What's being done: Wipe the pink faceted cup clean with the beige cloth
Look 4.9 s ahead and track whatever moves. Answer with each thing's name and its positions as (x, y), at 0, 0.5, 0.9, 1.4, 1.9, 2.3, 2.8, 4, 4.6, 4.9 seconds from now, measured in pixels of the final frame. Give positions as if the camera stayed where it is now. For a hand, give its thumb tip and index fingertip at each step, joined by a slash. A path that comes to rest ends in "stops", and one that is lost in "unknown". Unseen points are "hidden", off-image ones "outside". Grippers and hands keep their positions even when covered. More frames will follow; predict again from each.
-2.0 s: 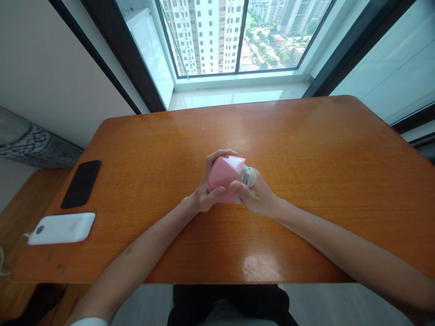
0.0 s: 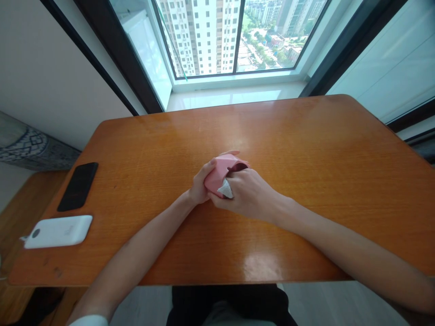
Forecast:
pink faceted cup: (222, 175) (230, 181) (225, 173) (226, 173) (227, 184) (228, 168) (225, 170) (233, 177) stops
beige cloth: (226, 188) (251, 193) (243, 176) (246, 190) (247, 190) (234, 181) (233, 187) (249, 185) (245, 178) (248, 177)
left hand: (215, 157)/(239, 154) (241, 207)/(229, 159) (222, 170)/(234, 154) (227, 183)/(226, 151) (224, 170)/(220, 159) (226, 153)/(243, 154) (226, 148)/(243, 154) (241, 194)/(239, 162) (232, 184)/(233, 158) (230, 187)/(234, 155)
right hand: (213, 193)/(226, 199) (232, 148)/(224, 166) (219, 181)/(230, 192) (240, 156)/(235, 188) (255, 149)/(224, 188) (209, 188)/(237, 202) (214, 189)/(224, 194) (242, 148)/(227, 168) (224, 181)/(239, 190) (229, 175)/(243, 189)

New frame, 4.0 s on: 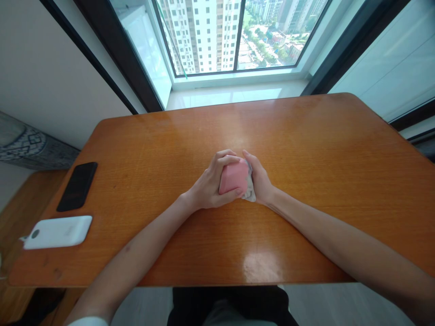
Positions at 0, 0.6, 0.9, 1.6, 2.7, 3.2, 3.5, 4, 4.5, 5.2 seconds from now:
beige cloth: (250, 186) (246, 178) (249, 177) (250, 184) (248, 186) (248, 177) (248, 176) (247, 177) (247, 182) (245, 182)
left hand: (243, 195)/(241, 162) (233, 184)/(234, 158) (232, 188)/(235, 155) (229, 205)/(237, 167) (233, 208)/(237, 163) (236, 196)/(234, 155) (234, 209)/(238, 163) (232, 176)/(235, 159) (237, 196)/(236, 160) (236, 187)/(238, 162)
right hand: (244, 148)/(228, 168) (225, 182)/(241, 190) (231, 176)/(244, 190) (236, 164)/(236, 181) (238, 163)/(236, 182) (230, 175)/(241, 187) (231, 170)/(237, 183) (229, 177)/(242, 188) (237, 166)/(244, 186) (234, 165)/(244, 184)

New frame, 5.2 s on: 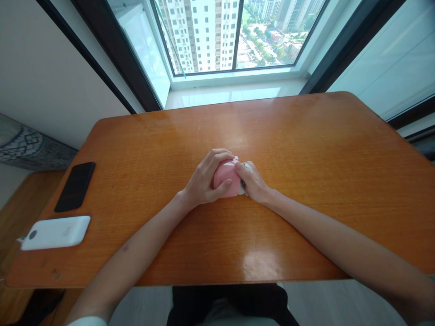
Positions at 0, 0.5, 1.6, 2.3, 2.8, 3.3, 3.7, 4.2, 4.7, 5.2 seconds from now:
beige cloth: (243, 181) (244, 177) (243, 178) (236, 191) (235, 194) (238, 189) (235, 193) (235, 193) (234, 197) (236, 193)
left hand: (234, 186)/(236, 161) (227, 175)/(235, 155) (228, 185)/(237, 169) (224, 192)/(236, 169) (223, 161)/(236, 167) (228, 199)/(241, 170) (222, 160)/(236, 166) (224, 190)/(237, 173) (227, 156)/(236, 165) (228, 174)/(237, 171)
right hand: (233, 164)/(243, 183) (226, 175)/(240, 188) (225, 176)/(237, 190) (216, 199)/(226, 196) (216, 208)/(231, 196) (214, 195)/(229, 193) (213, 207)/(230, 195) (213, 199)/(225, 196) (212, 206)/(226, 198) (213, 202)/(225, 194)

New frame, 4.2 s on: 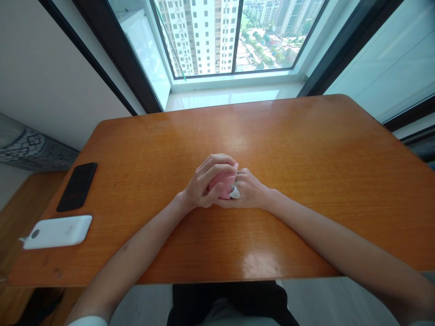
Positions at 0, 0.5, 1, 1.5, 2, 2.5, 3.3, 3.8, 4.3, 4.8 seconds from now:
beige cloth: (235, 193) (233, 197) (235, 192) (234, 194) (235, 186) (228, 204) (234, 205) (243, 200) (265, 175) (222, 182)
left hand: (224, 189)/(236, 173) (227, 156)/(235, 165) (227, 173)/(237, 171) (219, 163)/(233, 164) (225, 161)/(234, 164) (229, 162)/(235, 172) stops
right hand: (213, 198)/(225, 195) (212, 205)/(225, 197) (213, 201)/(225, 194) (212, 203)/(225, 197) (213, 202)/(226, 191) (209, 213)/(221, 198) (222, 203)/(228, 197) (237, 175)/(226, 191) (276, 153)/(257, 159) (227, 208)/(211, 192)

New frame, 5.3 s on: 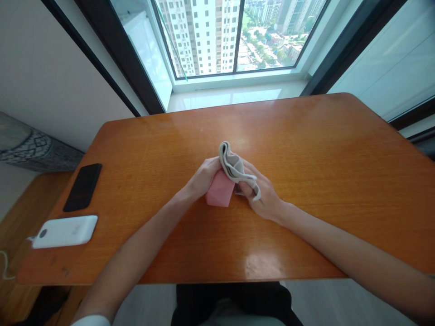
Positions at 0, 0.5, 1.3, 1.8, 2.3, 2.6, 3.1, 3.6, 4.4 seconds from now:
pink faceted cup: (221, 187) (219, 187) (214, 180) (225, 176) (225, 181) (226, 182) (227, 183) (227, 185) (226, 187)
beige cloth: (235, 168) (241, 178) (232, 191) (248, 189) (252, 189) (253, 189) (253, 191) (253, 191) (253, 195)
left hand: (231, 157)/(230, 170) (230, 161)/(229, 168) (216, 152)/(226, 159) (228, 208)/(230, 168) (223, 202)/(227, 174) (226, 206)/(228, 171) (230, 210)/(229, 163) (222, 216)/(231, 188) (227, 224)/(229, 171)
right hand: (240, 185)/(230, 162) (239, 198)/(232, 177) (228, 207)/(225, 206) (231, 197)/(237, 197) (239, 197)/(242, 194) (247, 198)/(244, 191) (247, 202)/(249, 199) (248, 200)/(247, 198) (248, 205)/(248, 205)

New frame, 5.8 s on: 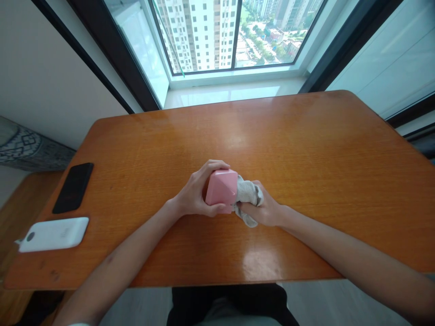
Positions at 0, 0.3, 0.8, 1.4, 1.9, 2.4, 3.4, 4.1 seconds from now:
pink faceted cup: (222, 189) (220, 191) (222, 189) (215, 186) (217, 186) (214, 197) hidden (225, 159)
beige cloth: (248, 197) (247, 197) (248, 196) (251, 200) (241, 194) (229, 188) (217, 161) (244, 147)
left hand: (228, 213)/(230, 170) (221, 228)/(225, 167) (229, 211)/(231, 171) (213, 178)/(225, 167) (210, 176)/(222, 164) (208, 166)/(225, 171) (226, 164)/(213, 152) (231, 172)/(222, 147)
right hand: (241, 207)/(243, 209) (241, 209)/(245, 211) (239, 205)/(243, 210) (245, 194)/(242, 191) unknown

